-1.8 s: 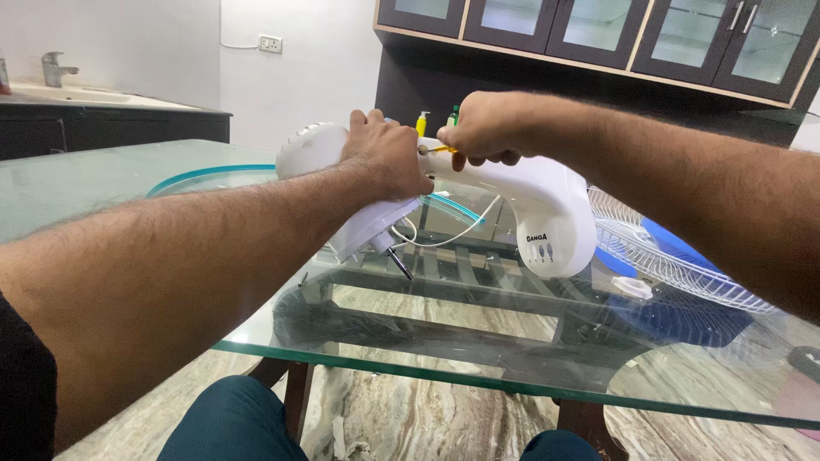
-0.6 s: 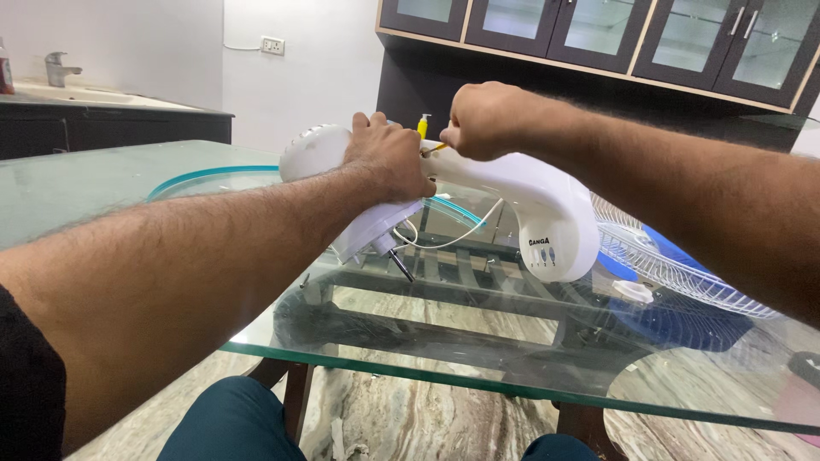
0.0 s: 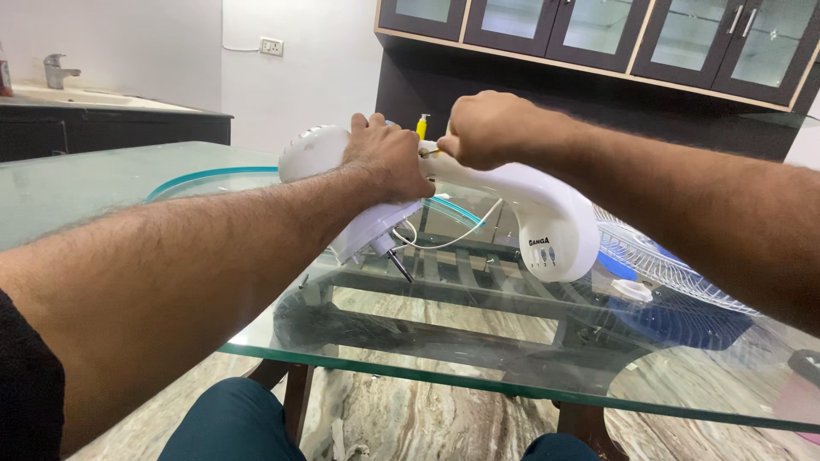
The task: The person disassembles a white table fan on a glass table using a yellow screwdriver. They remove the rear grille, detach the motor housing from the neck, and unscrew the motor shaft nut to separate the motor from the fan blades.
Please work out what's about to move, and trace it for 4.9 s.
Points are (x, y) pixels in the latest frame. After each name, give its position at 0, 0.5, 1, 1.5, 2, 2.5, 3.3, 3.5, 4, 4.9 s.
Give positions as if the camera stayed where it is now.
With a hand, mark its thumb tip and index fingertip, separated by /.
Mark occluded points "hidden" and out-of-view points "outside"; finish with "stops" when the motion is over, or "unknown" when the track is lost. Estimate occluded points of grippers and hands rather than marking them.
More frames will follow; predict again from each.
yellow screwdriver: (439, 151) (448, 151) (457, 205) (476, 238) (466, 242) (464, 247) stops
white fan motor housing: (342, 191) (347, 192) (357, 205) (354, 233) (358, 235) (363, 240) stops
white fan stand with control panel: (538, 205) (544, 212) (561, 214) (562, 259) stops
left hand: (423, 196)/(399, 168) (427, 201)/(403, 174) (425, 207)/(415, 181) (418, 232)/(407, 223) (427, 239)/(401, 217) (417, 251)/(400, 235) stops
right hand: (443, 148)/(463, 151) (445, 160)/(473, 148) (461, 214)/(460, 226) (459, 241)/(465, 259) (451, 245)/(466, 264) (448, 250)/(464, 270) stops

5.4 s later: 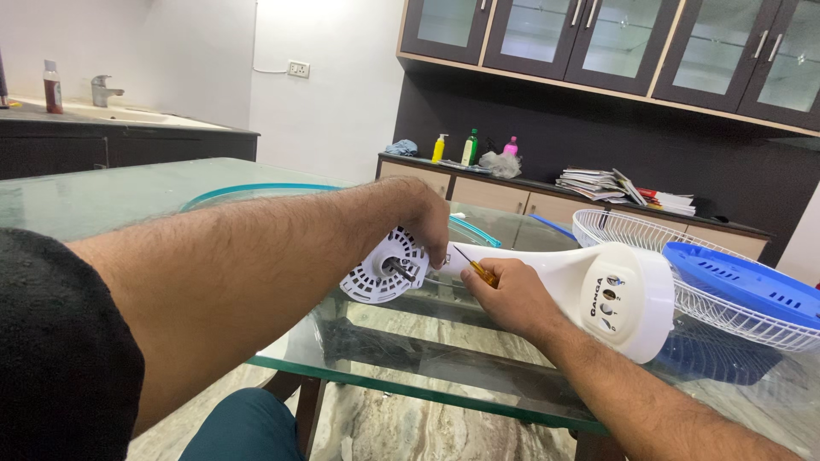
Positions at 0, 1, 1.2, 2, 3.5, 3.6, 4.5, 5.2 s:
yellow screwdriver: (477, 268) (474, 272) (475, 271) (505, 252) (602, 155) (596, 135) (489, 212) (502, 208)
white fan motor housing: (384, 260) (383, 260) (377, 261) (364, 245) (358, 226) (350, 221) (363, 231) (374, 229)
white fan stand with control panel: (582, 287) (581, 289) (579, 287) (580, 287) (577, 272) (553, 266) (552, 256) (558, 253)
left hand: (433, 268)/(419, 253) (433, 271)/(420, 257) (434, 268)/(415, 254) (387, 229)/(377, 204) (388, 166)/(359, 167) (372, 171)/(348, 177) (353, 282)/(310, 242) (429, 203)/(400, 190)
right hand: (464, 274)/(477, 294) (464, 275)/(477, 287) (467, 276)/(479, 291) (486, 251)/(494, 265) (582, 176)/(594, 192) (585, 161)/(594, 165) (491, 223)/(492, 217) (498, 201)/(496, 203)

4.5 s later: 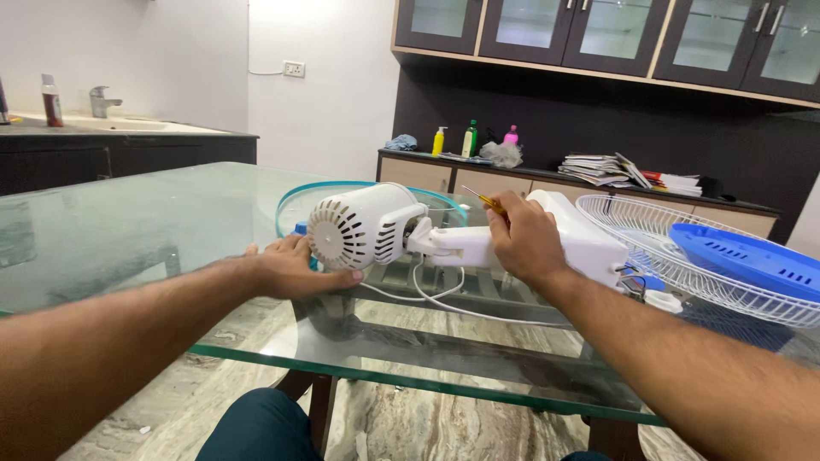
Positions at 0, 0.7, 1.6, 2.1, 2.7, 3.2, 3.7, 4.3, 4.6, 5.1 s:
yellow screwdriver: (487, 201) (499, 195) (447, 189) (449, 201) (518, 210) (473, 236) (489, 227) (515, 220) (496, 260) (484, 263)
white fan stand with control panel: (551, 241) (557, 238) (536, 231) (541, 228) (533, 222) (535, 231) (527, 224) (521, 216) (523, 224) (525, 224)
left hand: (355, 278)/(311, 242) (426, 196)/(397, 185) (414, 216)/(393, 183) (416, 217)/(392, 180) (396, 209)/(371, 179) (403, 214)/(377, 179) (403, 210)/(365, 186) (397, 204)/(362, 187) (401, 209)/(367, 184) (405, 213)/(370, 185)
right hand: (489, 212)/(490, 205) (494, 189)/(493, 192) (436, 174)/(441, 195) (441, 191)/(446, 210) (495, 200)/(486, 205) (468, 224)/(458, 243) (487, 209)/(471, 224) (499, 211)/(491, 229) (481, 225)/(472, 244) (480, 205)/(473, 231)

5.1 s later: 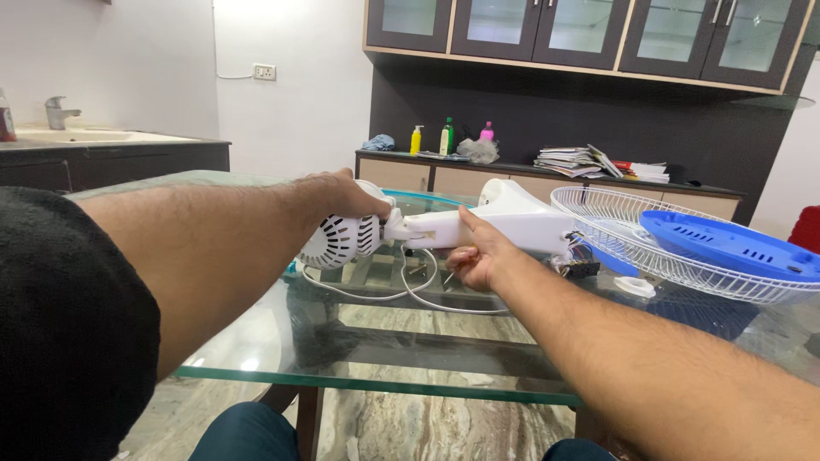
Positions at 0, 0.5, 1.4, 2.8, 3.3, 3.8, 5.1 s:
yellow screwdriver: (466, 262) (475, 253) (476, 250) (488, 248) (484, 247) (479, 251) (555, 231)
white fan motor housing: (345, 229) (339, 232) (329, 239) (326, 236) (321, 233) stops
white fan stand with control panel: (505, 223) (503, 217) (506, 213) (526, 212) (530, 214) (519, 230) (505, 232)
left hand: (385, 216)/(348, 189) (379, 215)/(340, 189) (385, 253)/(401, 219) (371, 232)/(392, 205) (372, 230)/(385, 202) (369, 226)/(379, 199) (367, 227)/(375, 198)
right hand: (461, 205)/(454, 231) (465, 208)/(452, 227) (465, 208)/(451, 226) (497, 195)/(469, 221) (482, 198)/(459, 217) (476, 202)/(444, 237) (517, 257)/(542, 232)

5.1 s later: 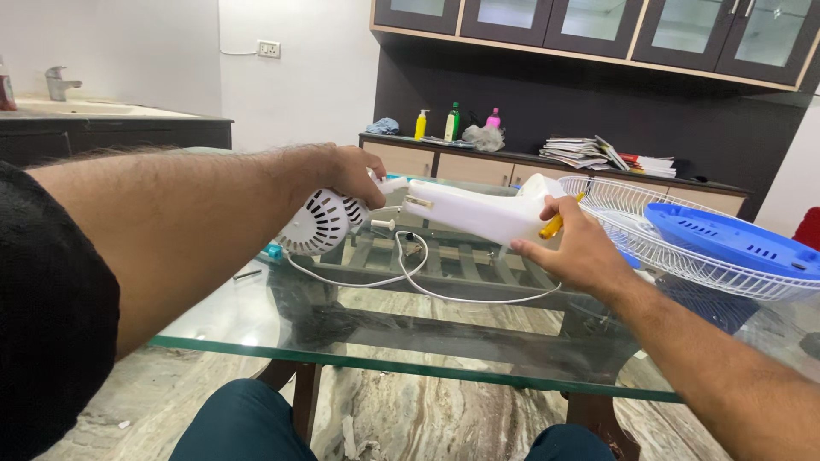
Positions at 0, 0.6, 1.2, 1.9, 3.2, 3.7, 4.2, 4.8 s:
yellow screwdriver: (560, 218) (513, 175) (489, 210) (431, 213) (486, 204) (489, 202) (442, 156) (446, 166)
white fan motor housing: (322, 215) (324, 215) (337, 212) (355, 191) (375, 197) (384, 199) stops
white fan stand with control panel: (510, 216) (507, 214) (512, 211) (526, 209) stops
left hand: (370, 209)/(379, 180) (373, 211)/(383, 182) (403, 177)/(401, 167) (374, 161)/(331, 159) (384, 198)/(328, 172) (389, 197)/(338, 173) (390, 199)/(349, 162) (416, 127)/(405, 145)
right hand: (520, 243)/(547, 218) (487, 211)/(499, 190) (473, 239)/(482, 209) (408, 224)/(422, 210) (462, 197)/(470, 194) (464, 192)/(472, 180) (415, 149)/(425, 154) (418, 156)/(429, 161)

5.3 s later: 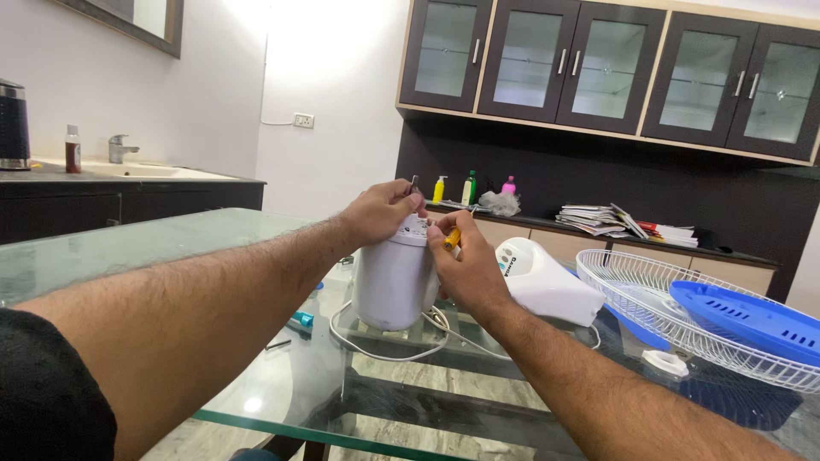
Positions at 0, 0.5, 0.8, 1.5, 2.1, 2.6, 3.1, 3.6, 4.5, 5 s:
yellow screwdriver: (455, 236) (494, 184) (506, 142) (465, 168) (451, 173) (444, 176) (431, 166) (417, 163) stops
left hand: (418, 194)/(420, 207) (418, 188)/(419, 207) (416, 188)/(418, 207) (417, 187)/(416, 208) (414, 182)/(416, 208) (415, 181)/(415, 205) (415, 181)/(415, 202) (410, 183)/(418, 203) stops
right hand: (429, 230)/(437, 232) (477, 167)/(465, 184) (497, 136)/(496, 140) (462, 154)/(466, 155) (458, 149)/(459, 141) (452, 149)/(454, 139) (424, 147)/(435, 130) (405, 133)/(415, 129) (424, 124)/(427, 139) (415, 126)/(437, 149)

